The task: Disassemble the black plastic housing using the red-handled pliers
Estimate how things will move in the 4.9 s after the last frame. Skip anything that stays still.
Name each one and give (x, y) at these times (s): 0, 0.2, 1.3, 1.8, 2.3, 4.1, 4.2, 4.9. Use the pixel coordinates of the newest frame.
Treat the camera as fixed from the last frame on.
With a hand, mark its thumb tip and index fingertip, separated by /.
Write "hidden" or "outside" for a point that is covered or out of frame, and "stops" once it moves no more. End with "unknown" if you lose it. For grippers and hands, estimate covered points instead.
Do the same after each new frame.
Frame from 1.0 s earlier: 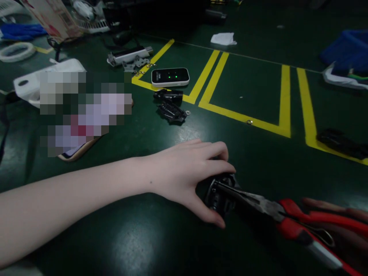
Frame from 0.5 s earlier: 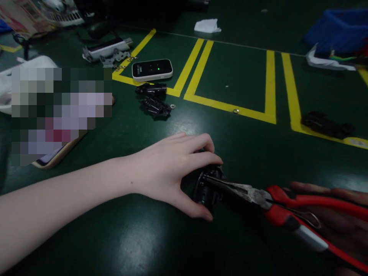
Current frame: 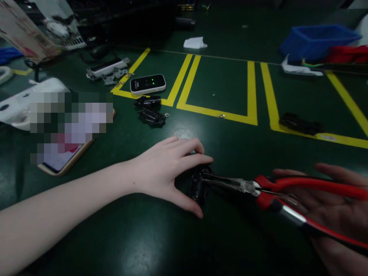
red-handled needle-nose pliers: hidden (263, 188) (284, 195) (273, 176) (267, 182) (279, 224) (277, 218) (303, 175)
black plastic housing: (199, 185) (201, 184) (201, 181) (197, 176) (196, 178) (192, 183) stops
left hand: (203, 214)/(213, 159) (202, 219)/(215, 158) (205, 209)/(209, 157) (204, 211)/(210, 151) (200, 212)/(212, 155) (226, 216)/(234, 198) (224, 210)/(233, 194) (241, 156)/(238, 187)

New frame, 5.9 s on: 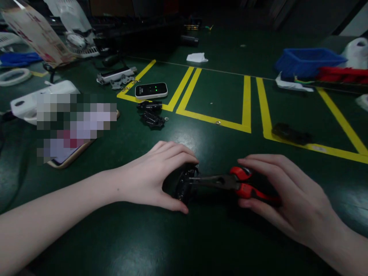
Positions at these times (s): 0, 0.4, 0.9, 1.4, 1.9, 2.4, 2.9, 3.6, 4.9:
red-handled needle-nose pliers: (241, 182) (261, 191) (252, 190) (243, 189) (240, 189) (237, 193) (236, 193) (239, 192) (257, 170)
black plastic housing: (185, 183) (193, 194) (193, 192) (192, 191) (191, 193) (191, 198) (188, 198) (184, 199) (188, 186)
left hand: (189, 213)/(198, 165) (191, 230)/(209, 168) (195, 230)/(210, 166) (195, 234)/(205, 169) (196, 231)/(210, 163) (199, 234)/(197, 179) (192, 232)/(196, 184) (188, 240)/(194, 188) (198, 232)/(205, 159)
right hand: (240, 197)/(238, 162) (254, 211)/(243, 169) (242, 202)/(240, 168) (234, 198)/(235, 172) (229, 201)/(232, 177) (230, 195)/(231, 188) (240, 193)/(229, 183) (242, 188)/(233, 180) (244, 180)/(238, 176)

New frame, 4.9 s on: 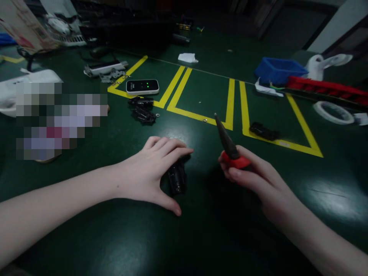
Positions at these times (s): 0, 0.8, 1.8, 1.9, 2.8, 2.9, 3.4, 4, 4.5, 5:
red-handled needle-nose pliers: (234, 159) (241, 156) (242, 149) (228, 155) (230, 152) (230, 151) (230, 173) (221, 173) (217, 174) (216, 174)
left hand: (185, 213)/(193, 152) (258, 185)/(246, 174) (246, 183)/(259, 168) (253, 185)/(255, 171) (194, 188)/(185, 142) (192, 197)/(181, 139) (182, 199)/(188, 150) (179, 200)/(183, 156) (180, 198)/(181, 159) (180, 198)/(181, 159)
right hand: (224, 167)/(220, 165) (244, 170)/(223, 147) (219, 176)/(238, 131) (215, 176)/(232, 134) (231, 168)/(240, 142) (231, 167)/(239, 140) (225, 181)/(227, 161) (221, 184)/(223, 160) (217, 182)/(219, 161) (214, 183)/(218, 164)

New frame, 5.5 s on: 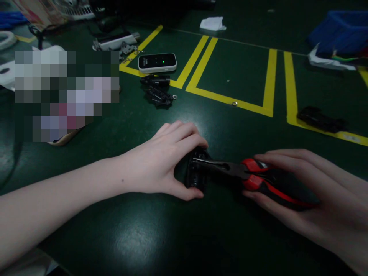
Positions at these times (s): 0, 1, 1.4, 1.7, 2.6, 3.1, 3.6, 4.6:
red-handled needle-nose pliers: (252, 174) (252, 172) (253, 173) (253, 171) (258, 171) (257, 175) (258, 181) (257, 184)
black plastic housing: (197, 169) (199, 169) (199, 166) (199, 165) (200, 165) (201, 168) (192, 164) (192, 165)
left hand: (204, 196)/(207, 151) (208, 198)/(206, 149) (206, 194)/(207, 147) (205, 193)/(209, 143) (194, 190)/(213, 140) (198, 186)/(210, 146) (200, 179)/(181, 157) (204, 191)/(179, 160)
right hand: (258, 196)/(262, 169) (248, 179)/(259, 157) (247, 181)/(258, 158) (249, 183)/(258, 159) (253, 184)/(261, 160) (251, 192)/(256, 164) (252, 196)/(255, 167) (252, 200)/(254, 166)

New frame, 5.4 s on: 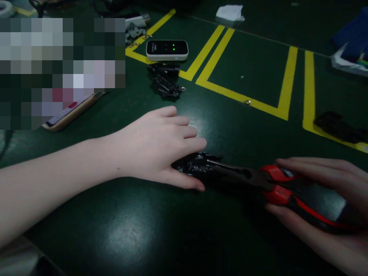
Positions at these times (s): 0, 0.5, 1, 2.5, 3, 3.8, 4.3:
red-handled needle-nose pliers: (277, 185) hidden hidden (301, 186) (283, 187) (263, 187) (263, 186)
black plastic housing: (197, 166) (203, 170) (209, 177) (193, 174) (192, 168) stops
left hand: (205, 187)/(184, 156) (203, 181)/(194, 152) (202, 189)/(199, 158) (197, 208)/(223, 152) (189, 195)/(217, 148) (195, 201)/(214, 151) (197, 199)/(215, 147)

